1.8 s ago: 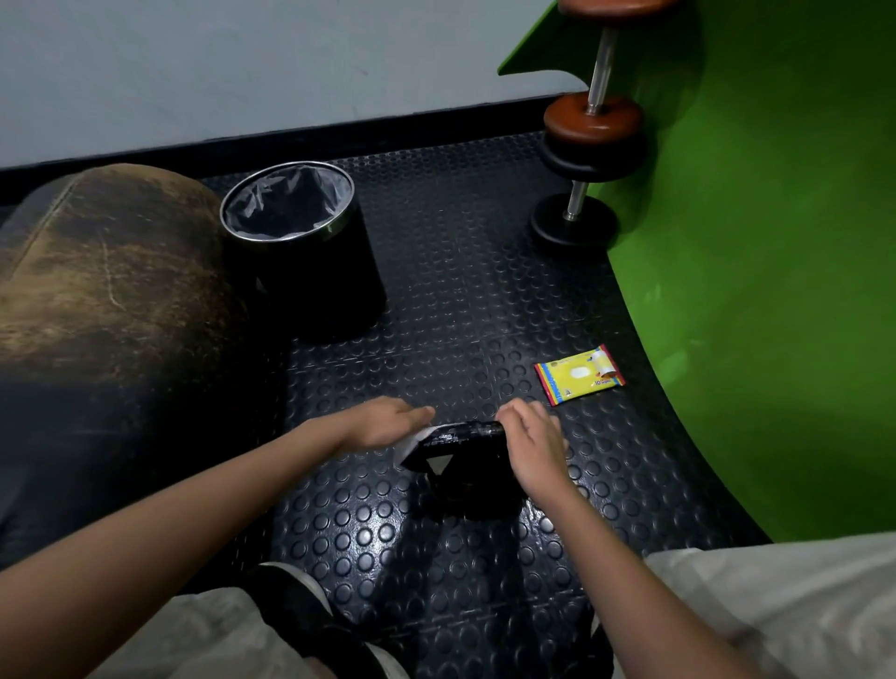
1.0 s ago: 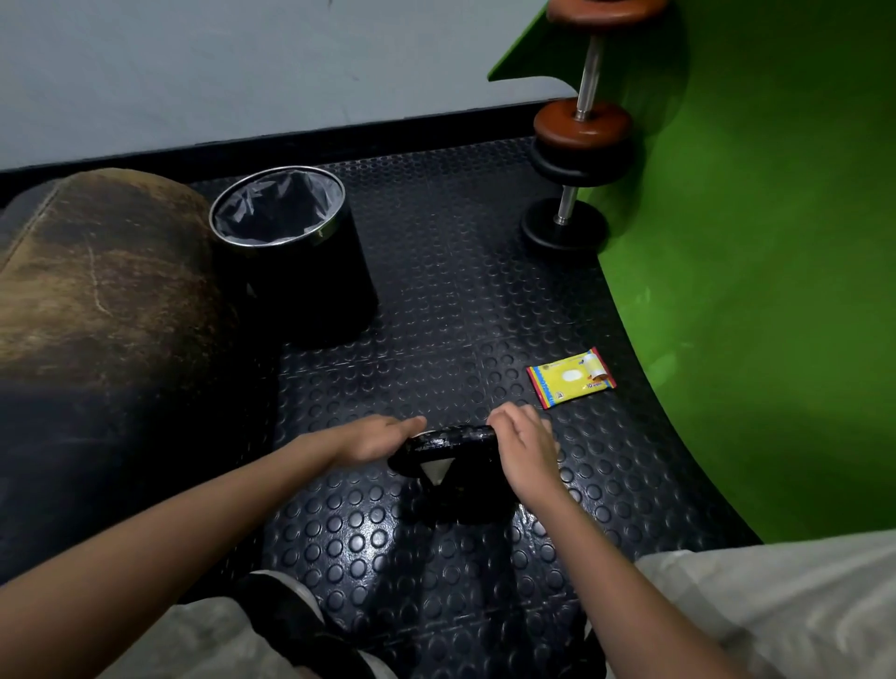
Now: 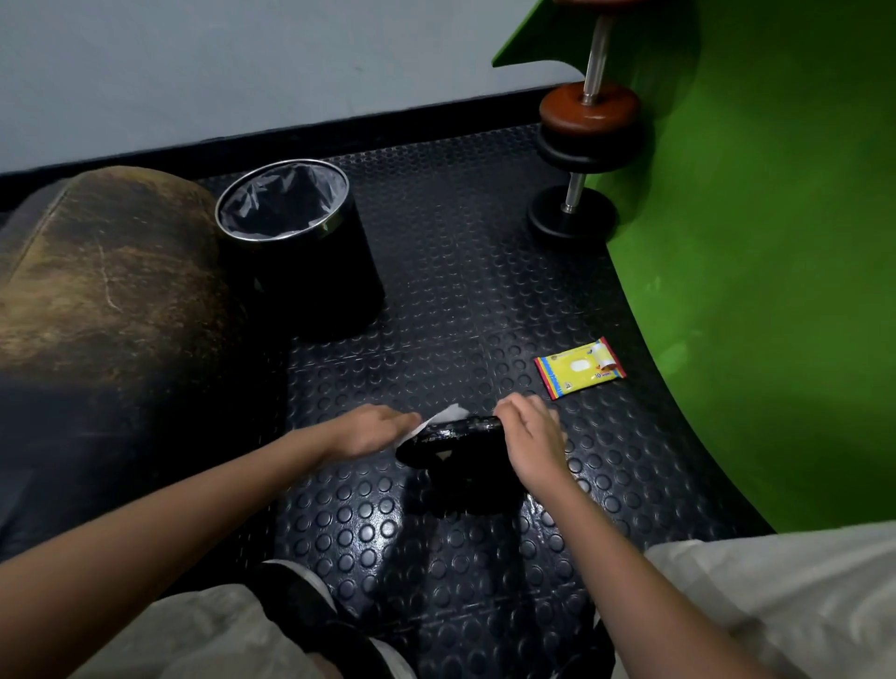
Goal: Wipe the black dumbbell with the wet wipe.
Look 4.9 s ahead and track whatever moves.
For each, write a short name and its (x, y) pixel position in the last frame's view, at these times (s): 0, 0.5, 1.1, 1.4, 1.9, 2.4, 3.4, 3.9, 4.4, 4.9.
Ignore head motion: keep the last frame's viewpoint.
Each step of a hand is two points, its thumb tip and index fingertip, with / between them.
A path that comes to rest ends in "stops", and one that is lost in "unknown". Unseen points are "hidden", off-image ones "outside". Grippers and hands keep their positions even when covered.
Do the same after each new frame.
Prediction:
white wet wipe: (437, 421) (405, 426) (428, 436) (431, 421) (456, 420) (448, 423) (454, 426) (471, 423) (474, 428) (452, 434)
left hand: (421, 409)/(411, 434) (390, 444)/(416, 476) (411, 437)/(427, 461) (416, 424)/(419, 462) (434, 418)/(431, 454) (427, 419)/(426, 457) (429, 407)/(441, 444) (440, 411)/(438, 452) (458, 432)/(457, 416) (458, 448)/(455, 419)
right hand: (504, 404)/(492, 419) (507, 401)/(492, 415) (506, 401)/(491, 412) (505, 400)/(491, 412) (505, 400)/(491, 411) (505, 398)/(492, 412) (514, 398)/(493, 417) (515, 401)/(494, 416) (511, 399)/(493, 410) (451, 423)/(450, 404)

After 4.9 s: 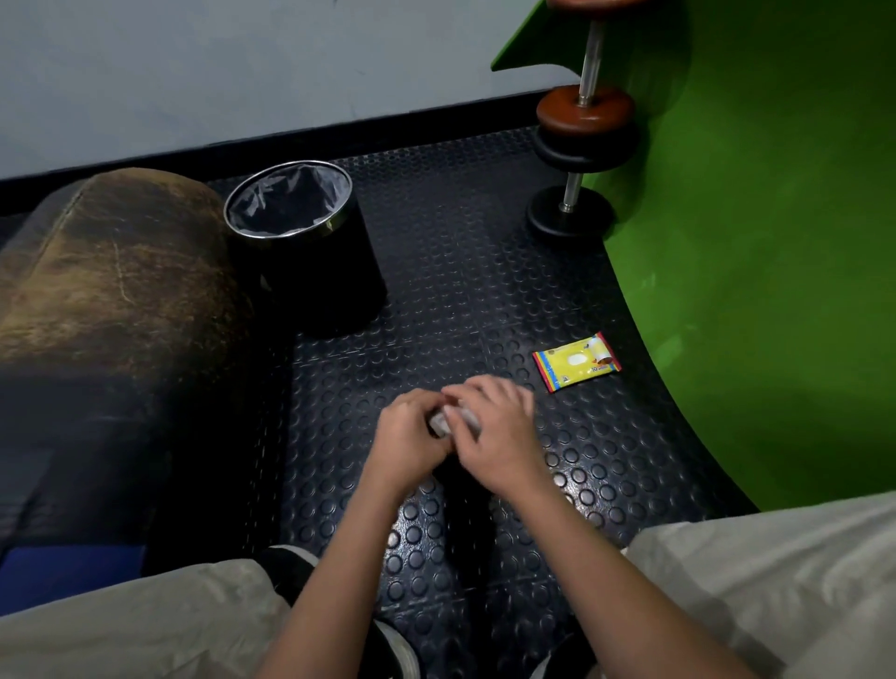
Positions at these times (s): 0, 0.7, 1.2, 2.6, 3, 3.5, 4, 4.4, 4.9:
white wet wipe: (451, 420) (482, 416) (443, 426) (458, 420) (438, 429) (446, 421) (483, 405) (461, 412) (467, 423)
left hand: (457, 433)/(453, 406) (425, 456)/(420, 417) (425, 457)/(420, 418) (422, 455)/(417, 418) (422, 456)/(417, 417) (422, 458)/(415, 418) stops
right hand: (449, 408)/(448, 391) (505, 394)/(491, 407) (458, 397)/(453, 413) (471, 386)/(472, 412) (440, 382)/(456, 426) (458, 394)/(460, 417) (496, 417)/(491, 400) (476, 412)/(468, 403) (470, 379)/(477, 408)

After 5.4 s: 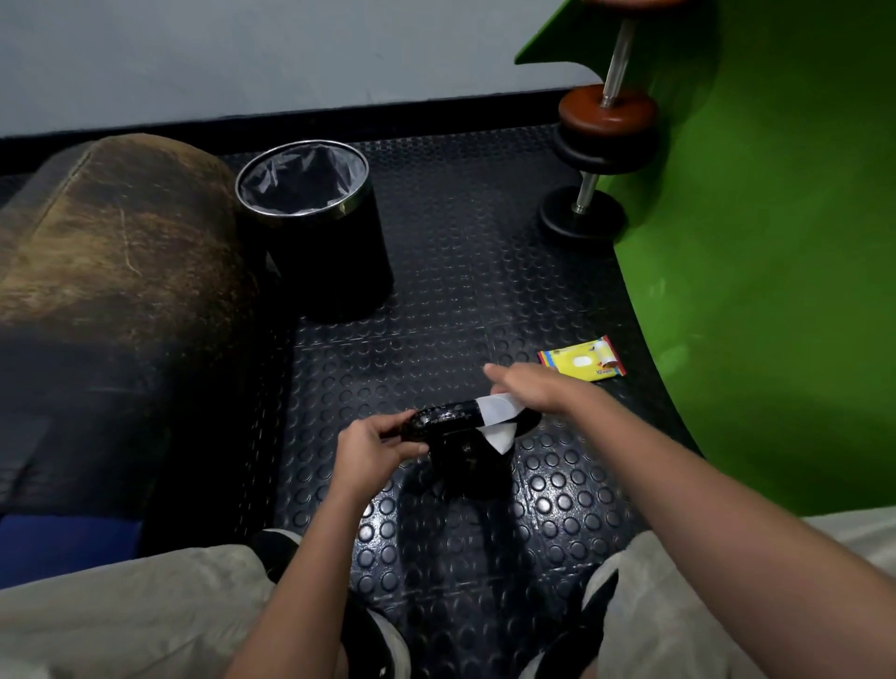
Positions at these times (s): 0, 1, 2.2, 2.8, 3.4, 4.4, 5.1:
white wet wipe: (498, 417) (479, 424) (462, 419) (466, 415) (459, 421) (456, 427) (465, 399)
right hand: (484, 366)/(490, 401) (469, 367)/(485, 413) (467, 375)/(473, 418) (480, 373)/(484, 410) (430, 353)/(450, 387) (442, 367)/(463, 417) (460, 411)/(452, 401)

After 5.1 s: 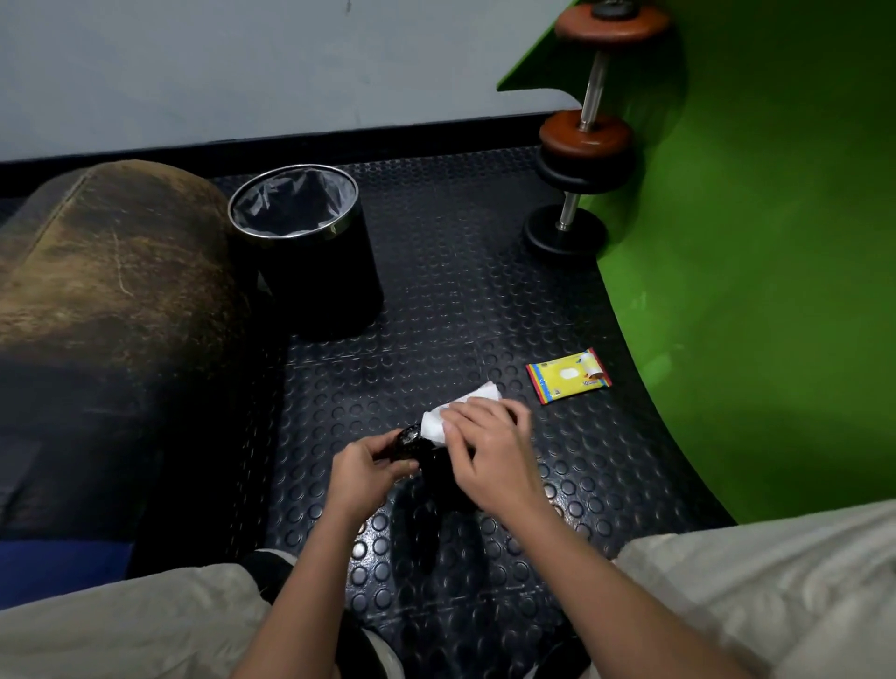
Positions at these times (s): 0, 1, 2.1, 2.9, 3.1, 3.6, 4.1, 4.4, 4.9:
white wet wipe: (455, 413) (460, 426) (446, 426) (470, 419) (494, 420) (465, 419) (483, 408) (464, 422) (478, 412)
right hand: (450, 424)/(442, 416) (469, 417)/(470, 405) (453, 413)/(446, 401) (462, 445)/(457, 408) (502, 438)/(506, 401) (448, 446)/(445, 410) (492, 392)/(481, 420) (450, 446)/(448, 406) (486, 400)/(473, 402)

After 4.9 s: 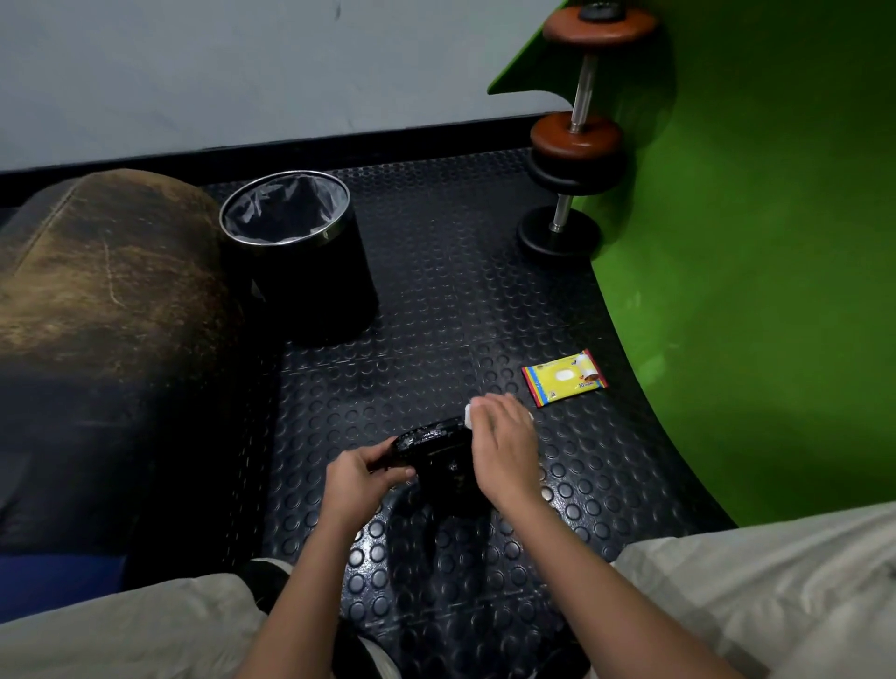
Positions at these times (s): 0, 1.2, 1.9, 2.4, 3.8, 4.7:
white wet wipe: (472, 416) (492, 428) (489, 428) (480, 425) (506, 426) (511, 427)
right hand: (479, 404)/(467, 406) (492, 433)/(499, 399) (493, 425)/(497, 399) (465, 430)/(463, 408) (521, 405)/(496, 412) (525, 409)/(504, 415)

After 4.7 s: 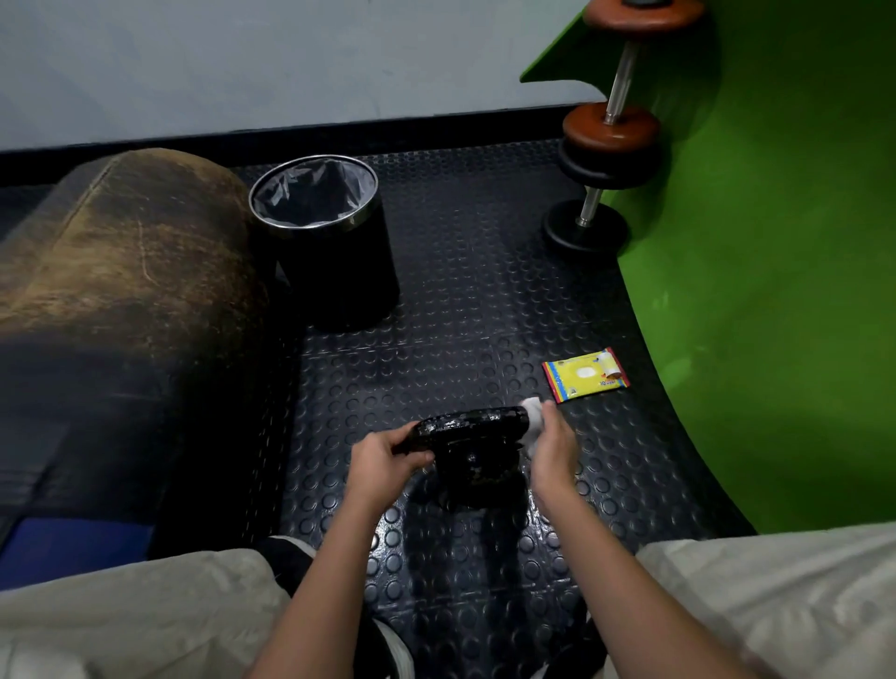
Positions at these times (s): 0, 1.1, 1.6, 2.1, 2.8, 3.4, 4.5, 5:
white wet wipe: (532, 421) (514, 412) (524, 423) (528, 436) (526, 435) (526, 441) (523, 431) (521, 442)
right hand: (547, 404)/(526, 410) (534, 396)/(518, 412) (541, 404)/(522, 403) (544, 414)/(514, 420) (542, 411)/(518, 418) (542, 417)/(518, 424) (553, 419)/(535, 415) (551, 426)/(530, 428)

